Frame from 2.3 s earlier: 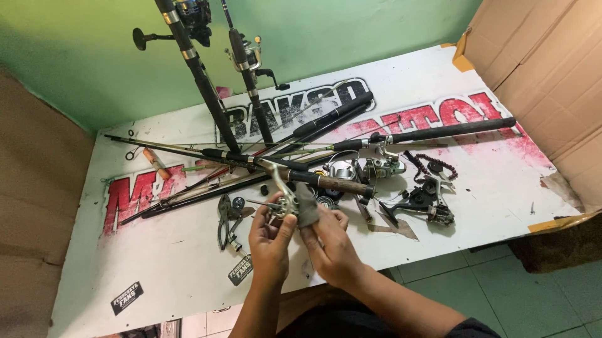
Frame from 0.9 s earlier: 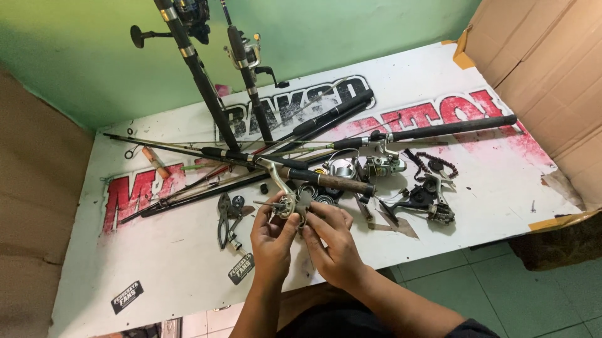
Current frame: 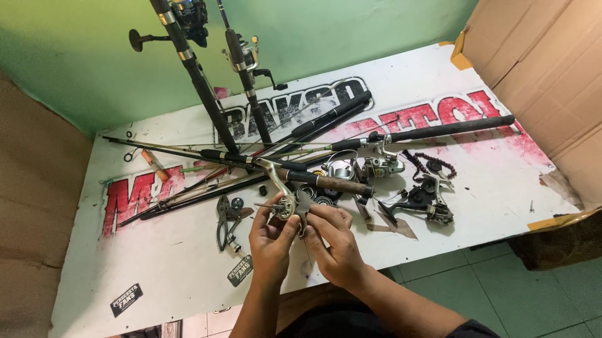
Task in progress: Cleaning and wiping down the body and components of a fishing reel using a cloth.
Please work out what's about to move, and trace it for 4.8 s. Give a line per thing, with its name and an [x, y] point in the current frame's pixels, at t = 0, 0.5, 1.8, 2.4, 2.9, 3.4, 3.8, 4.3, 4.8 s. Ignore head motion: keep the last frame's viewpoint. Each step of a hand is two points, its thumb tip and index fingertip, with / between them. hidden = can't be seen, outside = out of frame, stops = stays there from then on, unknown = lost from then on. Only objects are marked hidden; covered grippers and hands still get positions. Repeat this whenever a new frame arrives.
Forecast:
silver fishing reel body: [286, 205] [290, 206] [288, 211] [291, 222] [290, 228] [293, 233] [288, 232] [291, 241] [293, 242]
grey-brown wiping cloth: [303, 207] [305, 210] [303, 197] [311, 204] [324, 205] [325, 204] [321, 212] [322, 205] [325, 205]
left hand: [296, 220]/[284, 194] [300, 223]/[287, 194] [287, 226]/[282, 198] [288, 238]/[290, 207] [289, 246]/[291, 214] [286, 249]/[301, 219] [297, 236]/[293, 225] [303, 242]/[296, 233] [306, 244]/[299, 234]
right hand: [305, 232]/[300, 218] [309, 230]/[304, 218] [302, 218]/[297, 201] [307, 216]/[298, 205] [337, 193]/[332, 179] [321, 205]/[320, 190] [321, 210]/[324, 204] [318, 210]/[322, 200] [316, 206]/[324, 199]

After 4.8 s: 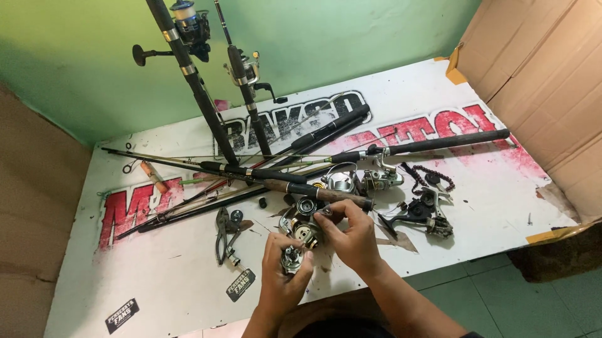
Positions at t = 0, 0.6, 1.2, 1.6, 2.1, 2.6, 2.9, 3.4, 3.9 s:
silver fishing reel body: [295, 254] [291, 251] [280, 244] [282, 245] [280, 249] [279, 248] [281, 248] [279, 247] [284, 235]
grey-brown wiping cloth: [326, 218] [326, 220] [325, 226] [328, 226] [327, 229] [321, 241] [328, 254] [323, 256] [315, 261]
left hand: [308, 257]/[302, 247] [303, 252]/[298, 244] [289, 246]/[284, 238] [292, 245]/[288, 238] [291, 252]/[285, 244] [283, 251]/[279, 240] [285, 251]/[282, 240] [277, 248]/[278, 240] [286, 231]/[290, 218]
right hand: [317, 220]/[325, 213] [322, 221]/[325, 216] [317, 229]/[323, 223] [318, 229]/[325, 218] [317, 232]/[323, 227] [326, 233]/[320, 222] [327, 229]/[325, 227] [322, 237]/[319, 233] [313, 232]/[310, 231]

